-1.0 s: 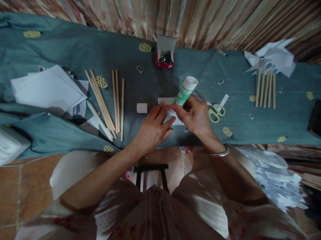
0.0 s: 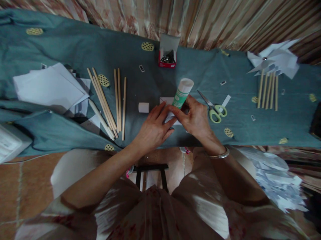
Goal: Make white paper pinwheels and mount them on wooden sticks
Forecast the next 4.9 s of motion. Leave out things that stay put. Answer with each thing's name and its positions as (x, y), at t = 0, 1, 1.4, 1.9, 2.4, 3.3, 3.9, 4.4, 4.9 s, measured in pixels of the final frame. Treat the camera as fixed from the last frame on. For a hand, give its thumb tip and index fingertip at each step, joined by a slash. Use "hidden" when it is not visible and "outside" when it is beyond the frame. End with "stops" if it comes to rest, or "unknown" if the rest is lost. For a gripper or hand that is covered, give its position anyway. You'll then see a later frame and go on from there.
green and white glue stick: (182, 93) (184, 100) (188, 100) (200, 95) (197, 95) (193, 94) (191, 97) (191, 98) (189, 93)
right hand: (170, 107)/(177, 109) (173, 112)/(179, 113) (175, 112)/(183, 114) (185, 103)/(188, 109) unknown

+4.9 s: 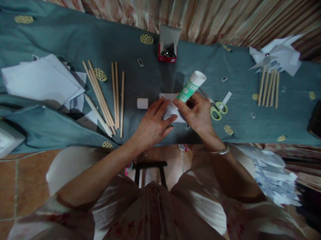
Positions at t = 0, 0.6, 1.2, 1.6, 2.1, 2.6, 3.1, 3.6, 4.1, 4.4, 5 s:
green and white glue stick: (190, 89) (183, 91) (216, 87) (217, 88) (190, 93) (185, 91) (184, 93) (179, 96) (147, 80) (147, 81) (146, 83)
white glue stick cap: (142, 103) (142, 103) (142, 103) (146, 103) (151, 102) (154, 100) (157, 101) (158, 100) (130, 90) stops
left hand: (171, 128)/(175, 118) (171, 128)/(176, 117) (171, 128)/(174, 118) (159, 115)/(160, 92) (154, 108)/(152, 97) (158, 108)/(156, 96) (159, 107)/(158, 96) (160, 107)/(160, 95) (140, 91)/(138, 82) (143, 92)/(141, 77) (175, 122)/(174, 119)
right hand: (173, 99)/(182, 105) (170, 103)/(177, 108) (198, 95)/(198, 99) (212, 85)/(206, 91) (193, 90)/(187, 95) (188, 91)/(182, 97) (187, 91)/(180, 96) (181, 94)/(173, 99) (191, 106)/(184, 105) (192, 115)/(180, 111) (194, 117)/(181, 110)

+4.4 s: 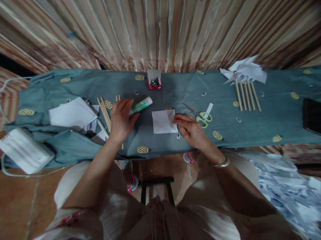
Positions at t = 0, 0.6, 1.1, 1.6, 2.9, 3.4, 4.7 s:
white paper square with diagonal slits: (165, 121) (164, 121) (169, 127) stops
left hand: (139, 113)/(137, 103) (166, 133)/(167, 131) (167, 138)/(166, 138) (167, 141)/(172, 136) stops
right hand: (180, 126)/(170, 124) (182, 127)/(171, 123) (174, 138)/(173, 137) (174, 133)/(172, 135) (173, 135)/(170, 133) (173, 135)/(169, 132) (180, 125)/(174, 116)

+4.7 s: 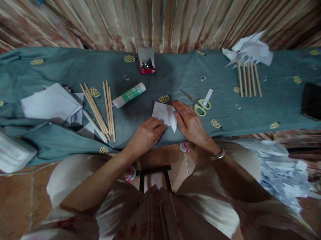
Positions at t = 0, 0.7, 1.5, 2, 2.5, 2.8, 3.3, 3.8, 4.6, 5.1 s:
right hand: (177, 114)/(170, 104) (175, 120)/(170, 122) (174, 129)/(170, 126) (171, 125)/(168, 127) (168, 123)/(167, 126) (168, 122)/(167, 125) (167, 122)/(166, 125) (168, 123)/(167, 123) (170, 124)/(167, 124) (170, 125)/(166, 123)

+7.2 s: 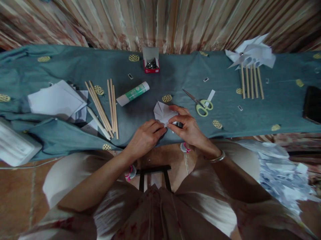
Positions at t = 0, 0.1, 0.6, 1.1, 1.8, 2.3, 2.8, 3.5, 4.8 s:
left hand: (162, 133)/(166, 131) (162, 133)/(166, 130) (161, 131)/(165, 128) (162, 130)/(166, 128) (162, 130)/(165, 128) (163, 129)/(164, 128) (154, 121)/(157, 121) (162, 131)/(162, 130) (161, 133)/(161, 133)
right hand: (169, 125)/(168, 126) (169, 124)/(167, 126) (168, 123)/(167, 125) (168, 123)/(167, 123) (169, 127)/(159, 121) (173, 124)/(164, 114) (174, 115)/(170, 113) (177, 123)/(168, 118) (178, 128)/(168, 127)

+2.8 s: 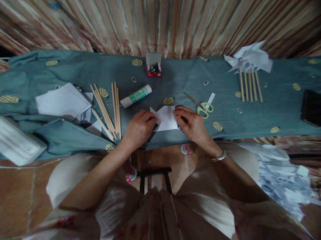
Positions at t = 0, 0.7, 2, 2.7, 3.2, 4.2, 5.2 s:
white paper square with diagonal slits: (165, 119) (162, 119) (162, 122) (159, 122) stops
left hand: (156, 122)/(158, 122) (164, 132)/(164, 131) (163, 134)/(163, 134) (161, 135)/(163, 132) stops
right hand: (176, 117)/(171, 115) (178, 124)/(169, 120) (179, 129)/(170, 128) (165, 128)/(164, 130) (163, 127)/(163, 129) (163, 127)/(163, 128) (164, 129)/(156, 128)

